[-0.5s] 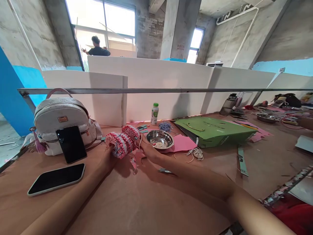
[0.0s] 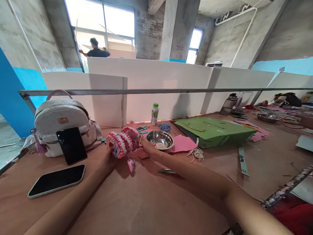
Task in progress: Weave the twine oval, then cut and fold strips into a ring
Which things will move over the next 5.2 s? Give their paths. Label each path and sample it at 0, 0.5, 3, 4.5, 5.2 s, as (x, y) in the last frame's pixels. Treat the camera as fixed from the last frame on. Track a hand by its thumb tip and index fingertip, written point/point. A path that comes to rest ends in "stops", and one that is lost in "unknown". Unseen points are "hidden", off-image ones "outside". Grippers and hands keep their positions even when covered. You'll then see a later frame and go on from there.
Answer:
bunch of pink woven twine ovals: (123, 142) (122, 143) (126, 121) (130, 127) (134, 128)
left hand: (117, 142)/(121, 143) (118, 146)/(116, 141) (134, 152)/(136, 150) (134, 152)/(136, 152) (133, 152)/(134, 149)
right hand: (135, 136)/(132, 135) (131, 144)/(129, 131) (147, 122)/(143, 123) (156, 141)/(152, 130) (149, 106)/(148, 102)

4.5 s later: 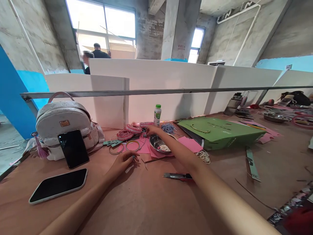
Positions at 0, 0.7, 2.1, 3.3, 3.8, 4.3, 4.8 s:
green and brown cardboard strip: hidden (141, 121) (143, 168) (146, 189) (125, 205) (140, 204) (157, 212)
red utility knife: (179, 176) (179, 176) (179, 176) (179, 176) (185, 177) (179, 168) (176, 161)
left hand: (137, 156)/(139, 156) (136, 156)/(137, 153) (120, 157)/(121, 148) (119, 178)/(115, 180) (124, 171)/(121, 177) (149, 180)/(143, 161) (170, 191)/(168, 182)
right hand: (161, 146)/(156, 133) (152, 107)/(151, 103) (184, 193)/(171, 169) unknown

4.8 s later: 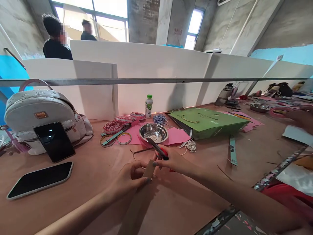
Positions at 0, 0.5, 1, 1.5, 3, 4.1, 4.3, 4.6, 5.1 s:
green and brown cardboard strip: (140, 198) (134, 184) (138, 189) (140, 191) (141, 194) (144, 195) stops
red utility knife: (159, 150) (182, 153) (167, 182) (150, 193) (151, 196) (159, 194) (153, 192) (156, 193) (157, 186)
left hand: (153, 179)/(152, 170) (121, 193)/(126, 185) (127, 202)/(123, 208) (128, 208)/(115, 220) (132, 210)/(129, 214) (130, 209)/(130, 211) (129, 207)/(131, 209) (129, 209)/(129, 210) (129, 216)/(130, 212)
right hand: (152, 162)/(155, 158) (175, 158)/(178, 158) (166, 185)/(166, 180) (155, 203)/(150, 193) (161, 202)/(154, 193) (164, 202)/(159, 193) (161, 202)/(157, 192) (164, 202)/(159, 193) (165, 192)/(161, 185)

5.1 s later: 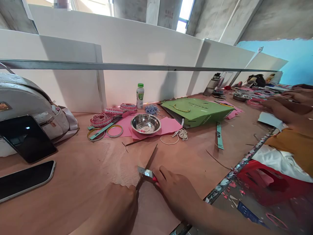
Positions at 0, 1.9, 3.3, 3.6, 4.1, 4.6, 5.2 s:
green and brown cardboard strip: (139, 185) (132, 181) (123, 173) stops
red utility knife: (153, 176) (235, 175) (147, 165) (145, 165) (146, 167) (150, 168) (155, 167)
left hand: (124, 208)/(125, 203) (138, 181)/(140, 187) (117, 190)/(131, 176) (115, 190)/(130, 176) (115, 192)/(129, 177) (112, 193)/(129, 176) (112, 193)/(129, 178)
right hand: (160, 180)/(156, 174) (222, 175)/(219, 166) (151, 166)/(150, 169) (151, 167)/(149, 170) (158, 168)/(152, 169) (163, 167)/(154, 168) (166, 164)/(159, 167)

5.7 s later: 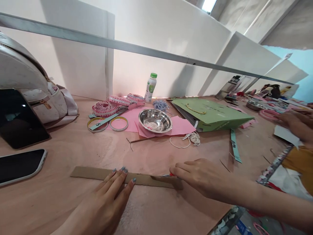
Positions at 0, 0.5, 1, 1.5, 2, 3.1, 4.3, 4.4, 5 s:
green and brown cardboard strip: (126, 177) (126, 177) (126, 178) (127, 179) (125, 181) (127, 202) (125, 196) (126, 195) (126, 188)
red utility knife: (171, 175) (180, 177) (189, 178) (200, 180) (204, 172) (232, 181) stops
left hand: (110, 201)/(132, 184) (111, 200)/(132, 184) (111, 203)/(134, 184) (112, 200)/(134, 186) (123, 187)/(129, 186) (175, 172)/(163, 176) (130, 199)/(135, 200) (124, 197)/(132, 199) (138, 188)/(136, 197)
right hand: (187, 175)/(176, 177) (196, 177)/(185, 179) (207, 180)/(192, 181) (217, 180)/(199, 182) (207, 174)/(198, 169) (176, 170)/(173, 169) (181, 169)/(181, 168) (179, 167)/(178, 168) (152, 186)/(148, 184)

